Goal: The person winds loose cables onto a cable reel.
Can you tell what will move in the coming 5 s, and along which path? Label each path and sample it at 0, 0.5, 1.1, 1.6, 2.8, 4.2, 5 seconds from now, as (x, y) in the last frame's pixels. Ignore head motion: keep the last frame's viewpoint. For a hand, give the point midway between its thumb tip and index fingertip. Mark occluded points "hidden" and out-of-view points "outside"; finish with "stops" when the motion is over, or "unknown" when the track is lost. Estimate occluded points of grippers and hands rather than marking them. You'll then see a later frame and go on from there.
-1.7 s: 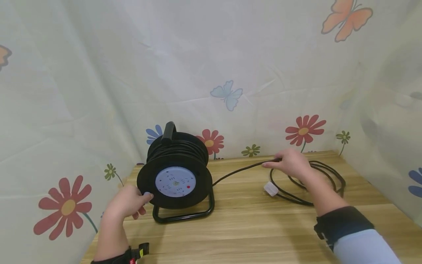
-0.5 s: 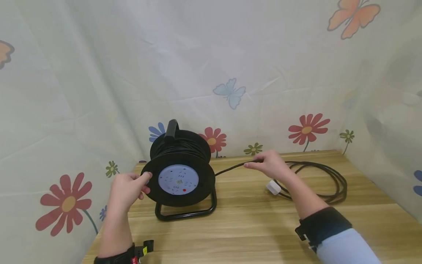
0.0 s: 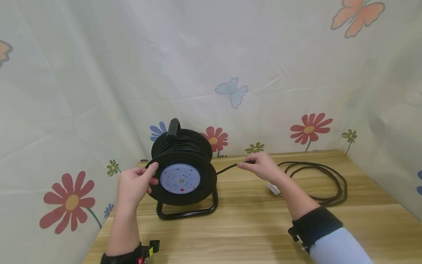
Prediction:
black power cable with white plug: (293, 167) (292, 170) (290, 173) (290, 173) (295, 176) (300, 178) (298, 180)
left hand: (161, 171) (168, 166) (183, 161) (183, 164) (185, 166) (192, 167) (205, 171)
right hand: (243, 167) (234, 170) (224, 176) (225, 178) (287, 168) (288, 168) (277, 171)

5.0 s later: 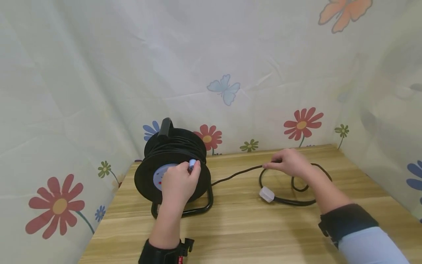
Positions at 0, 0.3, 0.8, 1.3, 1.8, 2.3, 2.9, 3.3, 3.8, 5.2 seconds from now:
black power cable with white plug: (290, 176) (287, 176) (283, 175) (283, 175) (289, 175) (289, 176) (288, 179) (287, 179) (279, 168) (289, 169)
left hand: (198, 170) (201, 172) (205, 176) (207, 181) (207, 186) (205, 193) (200, 200) stops
right hand: (270, 168) (263, 169) (255, 171) (247, 171) (240, 175) (230, 177) (222, 184) (221, 185) (235, 181) (285, 152)

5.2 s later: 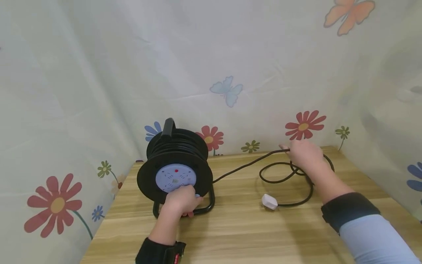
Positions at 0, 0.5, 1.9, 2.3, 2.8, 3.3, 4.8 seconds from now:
black power cable with white plug: (290, 169) (293, 168) (295, 172) (294, 173) (284, 173) (275, 175) (277, 178)
left hand: (203, 202) (203, 202) (200, 203) (195, 205) (182, 207) (169, 206) (148, 192)
right hand: (286, 152) (298, 152) (294, 160) (290, 161) (277, 163) (264, 162) (230, 176)

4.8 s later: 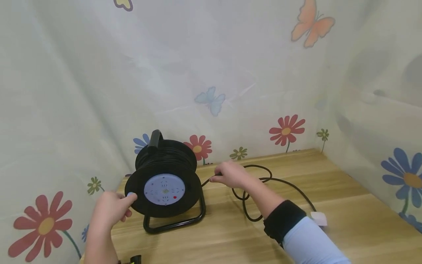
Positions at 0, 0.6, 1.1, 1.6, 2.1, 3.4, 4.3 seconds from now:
black power cable with white plug: (262, 180) (260, 179) (259, 179) (257, 179) (253, 188) (260, 186) (284, 184)
left hand: (137, 202) (141, 189) (143, 186) (142, 184) (143, 183) (141, 186) (143, 186)
right hand: (218, 181) (210, 185) (208, 187) (210, 188) (224, 183) (258, 166) (272, 162)

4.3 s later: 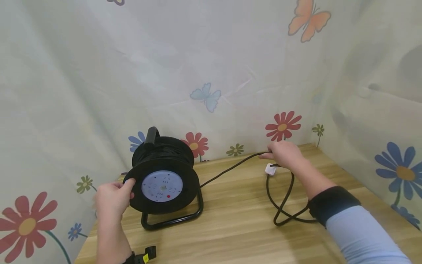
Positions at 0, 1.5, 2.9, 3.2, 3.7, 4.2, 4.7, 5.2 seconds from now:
black power cable with white plug: (280, 180) (273, 172) (274, 179) (272, 181) (267, 185) (265, 187) (262, 184) (260, 183)
left hand: (138, 185) (138, 184) (148, 172) (154, 170) (163, 169) (174, 171) (183, 173) (193, 177)
right hand: (268, 158) (270, 162) (253, 161) (247, 164) (241, 167) (230, 170) (223, 172) (214, 178)

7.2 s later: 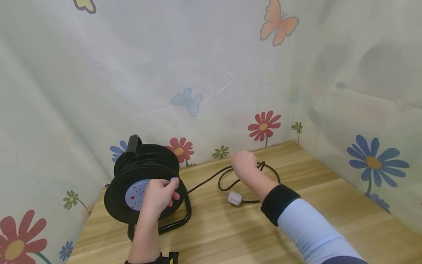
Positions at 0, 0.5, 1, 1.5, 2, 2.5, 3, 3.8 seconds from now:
black power cable with white plug: (234, 171) (239, 167) (253, 174) (254, 170) (254, 173) (254, 174) (252, 172) (243, 174)
left hand: (181, 185) (181, 185) (183, 187) (182, 186) (182, 187) (183, 187) (183, 191) (187, 203)
right hand: (241, 163) (240, 156) (247, 160) (247, 159) (244, 156) (242, 157) (238, 160) (226, 167)

